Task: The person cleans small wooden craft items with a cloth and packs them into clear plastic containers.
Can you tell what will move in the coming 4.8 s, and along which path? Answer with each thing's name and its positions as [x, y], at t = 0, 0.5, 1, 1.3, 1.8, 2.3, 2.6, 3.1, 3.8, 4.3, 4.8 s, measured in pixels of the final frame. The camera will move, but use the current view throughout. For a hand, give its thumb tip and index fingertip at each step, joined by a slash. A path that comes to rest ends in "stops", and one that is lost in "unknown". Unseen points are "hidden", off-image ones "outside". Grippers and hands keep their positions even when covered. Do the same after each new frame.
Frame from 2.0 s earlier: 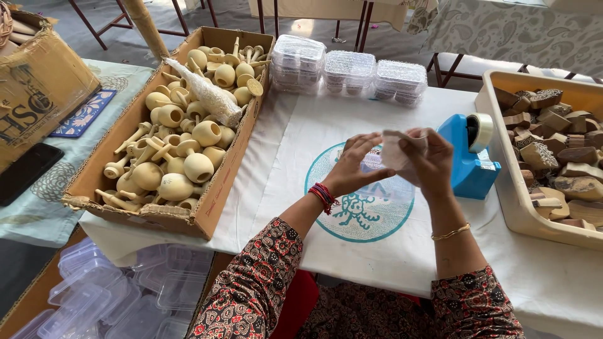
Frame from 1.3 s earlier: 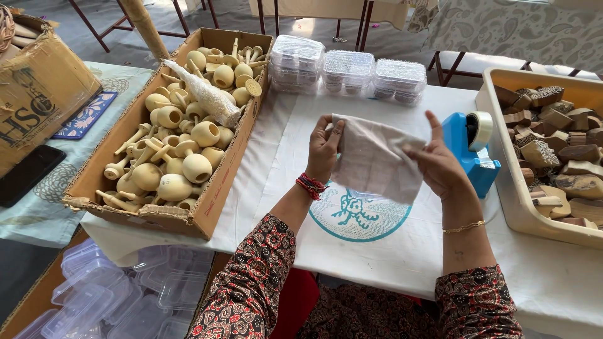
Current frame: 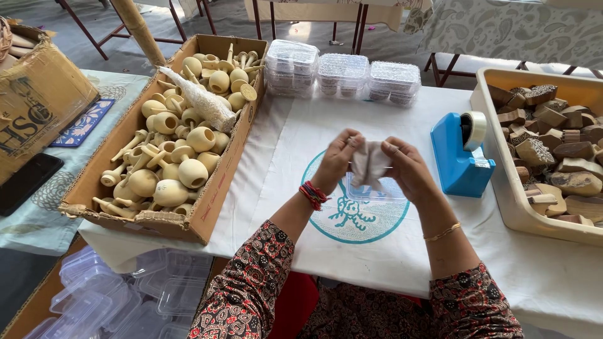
small off-white cloth: [369, 162] [368, 155] [368, 156] [373, 147] [403, 140] [390, 145] [364, 142] [375, 137] [359, 141] [358, 139] [346, 146]
clear plastic container: [379, 188] [379, 188] [379, 188] [379, 188] [379, 188] [365, 143] [368, 139] [358, 131] [345, 141] [346, 146] [347, 140]
left hand: [358, 139]/[364, 141] [358, 146]/[362, 139] [359, 156]/[364, 150] [358, 147]/[364, 148] [378, 192]/[359, 122] [368, 167]/[352, 120] [331, 132]/[352, 119] [343, 134]/[343, 116] [330, 131]/[344, 127] [332, 134]/[341, 128] [314, 132]/[335, 126]
right hand: [385, 144]/[382, 148] [382, 155]/[374, 144] [385, 156]/[378, 143] [406, 137]/[391, 122] [409, 139]/[426, 124] [388, 144]/[389, 131] [352, 174]/[351, 142] [364, 153]/[365, 127] [353, 161]/[348, 138] [347, 165]/[349, 134] [333, 175]/[334, 143]

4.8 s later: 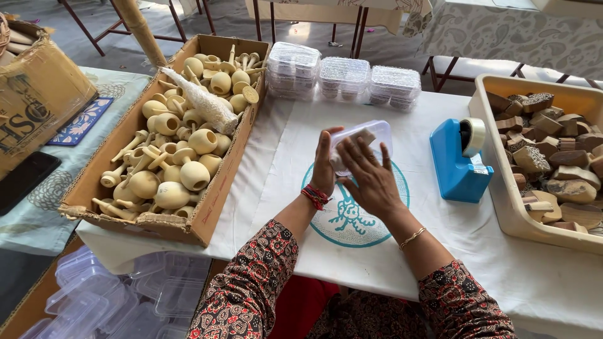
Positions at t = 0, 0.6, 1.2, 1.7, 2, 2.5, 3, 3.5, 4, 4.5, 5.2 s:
small off-white cloth: [352, 150] [362, 147] [356, 149] [362, 145] [365, 144] [359, 147] [367, 144] [383, 137] [351, 152] [378, 138] [381, 138]
clear plastic container: [363, 145] [370, 146] [369, 144] [346, 129] [366, 146] [359, 134] [374, 147] [370, 149] [358, 133] [370, 146] [358, 134]
left hand: [321, 135]/[341, 129] [339, 136]/[347, 130] [333, 136]/[347, 129] [315, 127]/[324, 118] [341, 139]/[350, 131] [334, 136]/[343, 123] [339, 142]/[356, 133] [346, 143]/[359, 133] [324, 134]/[339, 123] [343, 142]/[356, 132] [327, 134]/[341, 122]
right hand: [339, 179]/[341, 147] [347, 174]/[350, 143] [340, 179]/[341, 147] [348, 172]/[353, 139] [349, 172]/[357, 137] [340, 178]/[350, 142] [343, 176]/[356, 139] [360, 164]/[375, 128] [335, 186]/[339, 150] [355, 170]/[369, 133] [362, 168]/[376, 131]

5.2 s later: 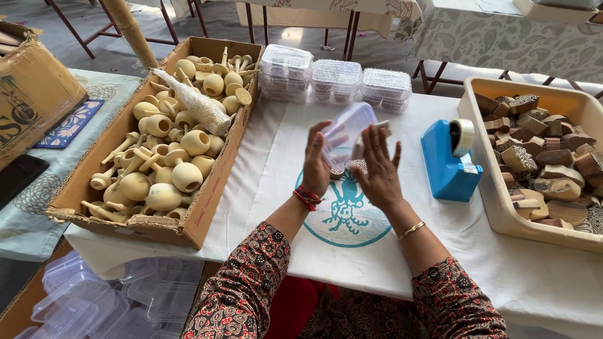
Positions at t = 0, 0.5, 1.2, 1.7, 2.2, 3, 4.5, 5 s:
small off-white cloth: [370, 137] [364, 139] [360, 139] [355, 140] [340, 151] [380, 132] [372, 137] [342, 155]
clear plastic container: [348, 133] [356, 145] [339, 133] [335, 127] [335, 130] [355, 147] [353, 150] [332, 128]
left hand: [317, 133]/[331, 122] [332, 139]/[344, 131] [306, 133]/[318, 122] [299, 128]/[313, 116] [299, 126]/[313, 116] [338, 144]/[340, 133] [336, 143]/[353, 128] [312, 134]/[319, 113]
right hand: [352, 167]/[366, 131] [347, 165]/[356, 131] [344, 170]/[357, 133] [338, 176]/[345, 137] [326, 191]/[327, 151] [361, 156]/[376, 123] [350, 167]/[364, 129] [327, 179]/[338, 143]

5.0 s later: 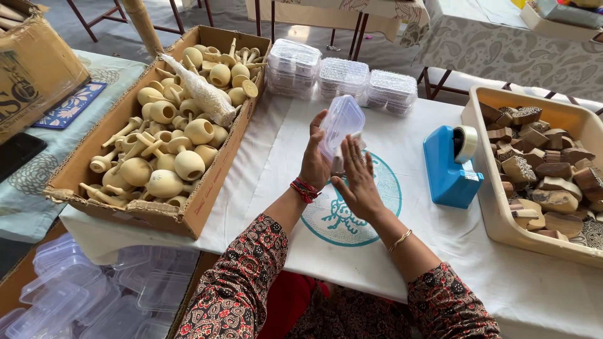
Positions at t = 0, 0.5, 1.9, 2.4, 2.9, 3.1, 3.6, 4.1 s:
small off-white cloth: [349, 153] [401, 143] [372, 148] [363, 159] [374, 152] [378, 148] [367, 158] [363, 158]
clear plastic container: [340, 126] [363, 135] [358, 147] [357, 145] [360, 149] stops
left hand: [320, 130]/[328, 110] [357, 152]/[322, 108] [367, 157]/[353, 139] [362, 155]/[352, 140] [367, 158]/[357, 142] stops
right hand: [333, 177]/[345, 141] [387, 155]/[392, 130] [363, 159]/[368, 141] [361, 165]/[356, 151] [371, 158]/[365, 145] [375, 156]/[370, 142] [364, 162]/[360, 150] [358, 165]/[353, 154]

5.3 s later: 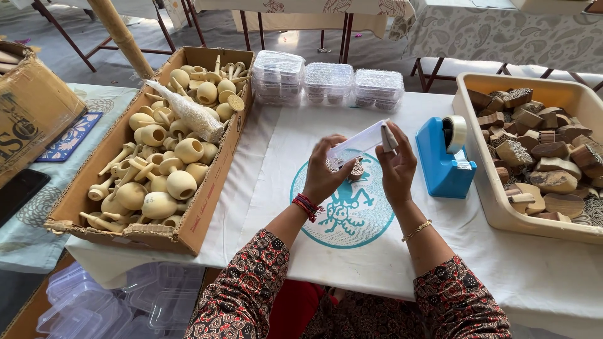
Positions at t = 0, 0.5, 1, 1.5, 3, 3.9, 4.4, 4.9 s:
small off-white cloth: [387, 138] [375, 151] [370, 145] [368, 151] [352, 161] [361, 158] [374, 146] [378, 143]
clear plastic container: [360, 143] [355, 150] [351, 152] [349, 152] [347, 150] [349, 148] stops
right hand: [378, 148]/[389, 125] [362, 159]/[375, 137] [365, 150]/[366, 139] [359, 154]/[362, 145] [347, 164]/[346, 153] [355, 161]/[353, 154] [372, 148]/[367, 142] [381, 146]/[369, 138]

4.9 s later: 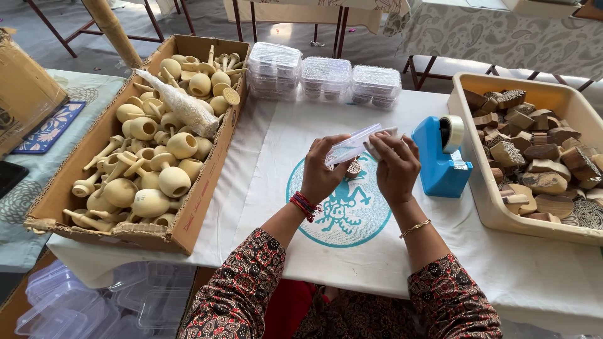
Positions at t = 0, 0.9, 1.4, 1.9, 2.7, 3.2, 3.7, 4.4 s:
small off-white cloth: [379, 142] [377, 140] [377, 137] [370, 146] [380, 144] [372, 145] [359, 151] [359, 152]
right hand: [382, 145]/[370, 137] [379, 145]/[372, 133] [373, 148]/[368, 136] [364, 153]/[362, 142] [376, 149]/[377, 135] [369, 152]/[361, 141] [357, 160]/[347, 148] [354, 161]/[347, 148]

